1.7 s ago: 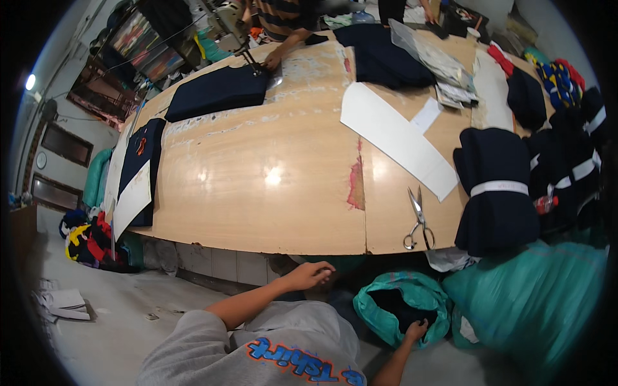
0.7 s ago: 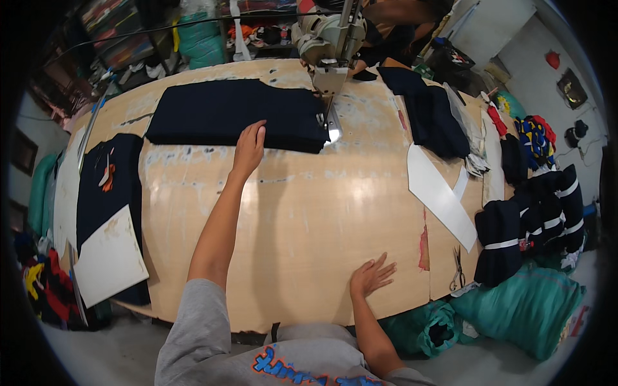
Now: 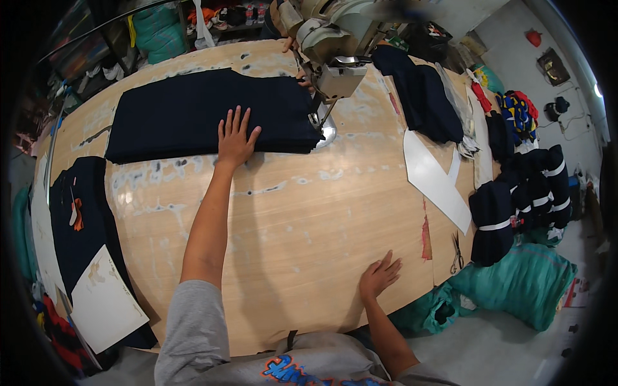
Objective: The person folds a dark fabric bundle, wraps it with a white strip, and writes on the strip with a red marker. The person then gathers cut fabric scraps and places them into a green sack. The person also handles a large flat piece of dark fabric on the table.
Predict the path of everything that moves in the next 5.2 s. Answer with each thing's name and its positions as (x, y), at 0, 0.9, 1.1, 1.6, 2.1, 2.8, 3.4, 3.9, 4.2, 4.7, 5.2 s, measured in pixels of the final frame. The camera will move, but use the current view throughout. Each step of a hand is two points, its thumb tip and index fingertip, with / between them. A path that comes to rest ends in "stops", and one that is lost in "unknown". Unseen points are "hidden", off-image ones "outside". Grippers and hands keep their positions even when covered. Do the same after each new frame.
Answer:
ragged dark fabric scraps: hidden hidden (358, 100) (358, 100) (358, 100) (333, 68) (344, 116) (455, 280) (436, 306) hidden hidden
left hand: (258, 130)/(247, 110) (254, 132)/(242, 112) (256, 179)/(245, 160) (301, 255)/(284, 242) (295, 248)/(277, 244) (292, 264)/(273, 260) (287, 258)/(269, 252) (276, 243)/(257, 228) (292, 262)/(281, 245) (306, 293)/(299, 277) (330, 289)/(307, 277)
right hand: (379, 263)/(392, 252) (377, 263)/(391, 252) (374, 262)/(389, 251) (374, 268)/(383, 253) (383, 144)/(383, 116) (331, 72)/(338, 55) (348, 117)/(348, 106) (455, 283)/(459, 277) (445, 301)/(440, 300) (432, 305)/(427, 300) (439, 287)/(442, 286)

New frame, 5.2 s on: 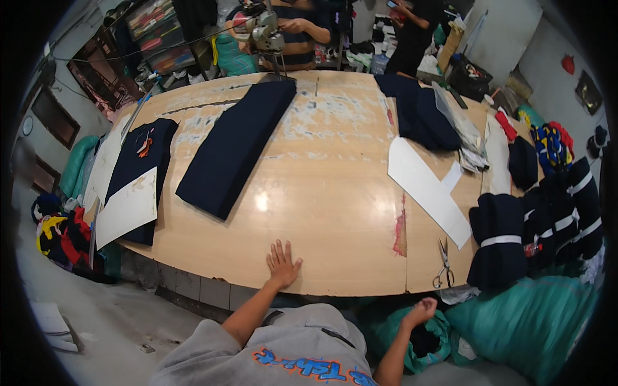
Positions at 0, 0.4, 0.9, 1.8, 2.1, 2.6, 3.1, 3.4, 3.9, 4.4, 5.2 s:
small dark fabric scrap: hidden hidden hidden hidden hidden hidden hidden hidden (323, 76) (323, 76) (326, 142)
left hand: (301, 260)/(286, 242) (274, 242)/(272, 231) (262, 108)/(262, 102) unknown
right hand: (421, 304)/(424, 302) (347, 203)/(360, 199) (342, 204)/(358, 201) stops

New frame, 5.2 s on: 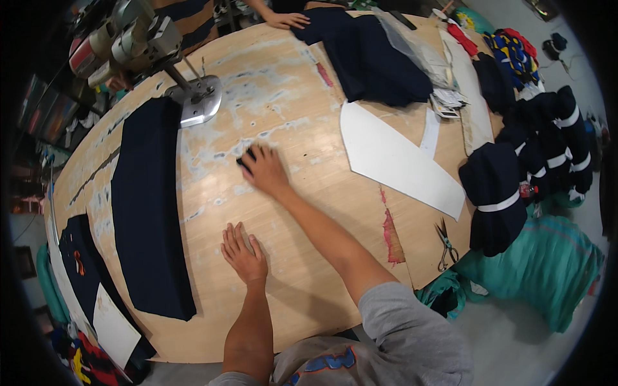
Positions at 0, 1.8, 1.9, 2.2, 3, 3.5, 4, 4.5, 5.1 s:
small curved white template: (77, 263) (77, 263) (77, 263) (77, 263) (95, 302) (92, 252) (137, 164) (77, 178) (77, 178)
small pink chalk: hidden hidden hidden hidden hidden (98, 258) (159, 139) (145, 135) (145, 135)
long folded dark fabric stack: (150, 207) (150, 207) (150, 207) (150, 207) (150, 207) (150, 207) (150, 207) (150, 207) (139, 232)
left hand: (250, 237)/(239, 224) (144, 342)/(147, 336) (138, 340)/(141, 334) (94, 288)/(91, 285) (94, 314)/(96, 310) (99, 256)/(99, 249) (136, 226)/(128, 208) (140, 228)/(128, 210) (138, 282)/(136, 268)
right hand: (245, 172)/(245, 157) (258, 312)/(259, 296) (246, 317)/(244, 300) (232, 334)/(231, 312) (77, 234)/(72, 233) (100, 255)/(102, 252) (167, 139)/(172, 128) (137, 160)/(142, 141) (135, 210)/(130, 191)

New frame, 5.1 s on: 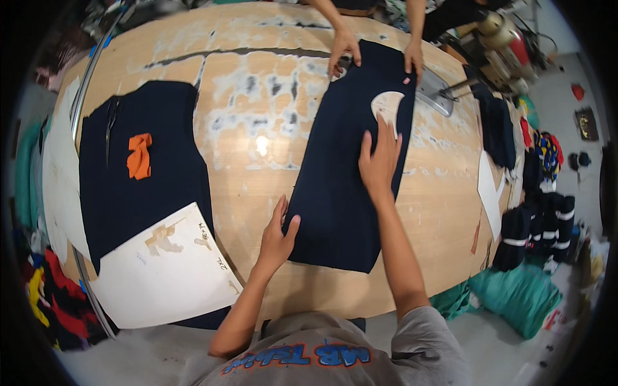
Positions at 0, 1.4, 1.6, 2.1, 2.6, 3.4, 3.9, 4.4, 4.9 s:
large white pattern board: (164, 272) (164, 272) (164, 272) (164, 272) (164, 272) (153, 260) (125, 325) (62, 254) (71, 239)
large flat dark fabric stack: (147, 188) (147, 188) (147, 188) (147, 188) (147, 188) (147, 188) (147, 188) (147, 188) (154, 211)
long folded dark fabric stack: (350, 159) (94, 72) stops
left hand: (297, 218)/(285, 197) (335, 280)/(339, 277) (338, 280)/(340, 278) (338, 273)/(340, 275) (310, 296)/(311, 289) (139, 305)/(140, 305) (126, 372)/(124, 364) unknown
right hand: (368, 135)/(380, 115) (387, 263)/(402, 249) (386, 263)/(401, 248) (387, 261)/(403, 246) (392, 255)/(405, 242) (352, 285)/(373, 268) (348, 288)/(369, 272) (304, 288)/(306, 277) (237, 288)/(256, 279)

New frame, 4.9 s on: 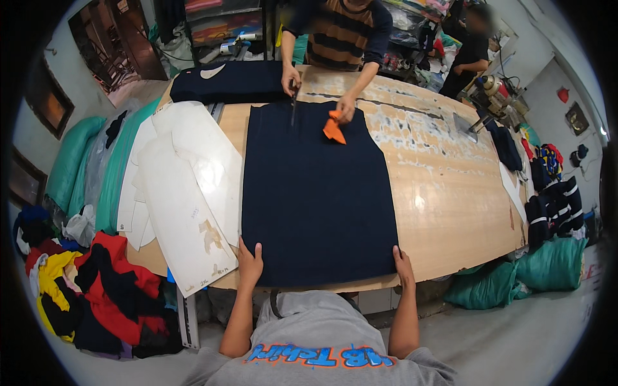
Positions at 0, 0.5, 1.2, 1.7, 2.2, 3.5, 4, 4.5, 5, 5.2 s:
large flat dark fabric stack: (317, 196) (313, 193) (316, 190) (346, 182) (379, 160) (382, 157) (378, 154) stops
left hand: (257, 244)/(239, 236) (250, 248)/(238, 257) (249, 249)/(242, 249) (289, 235)/(274, 240) (329, 202)/(310, 212) (327, 222)/(328, 216) (331, 225)/(335, 217) (333, 225)/(335, 220) stops
right hand: (394, 246)/(395, 250) (385, 246)/(389, 250) (387, 244)/(390, 251) (413, 234)/(414, 241) (440, 204)/(438, 214) (348, 223)/(350, 214) (343, 221)/(344, 220) stops

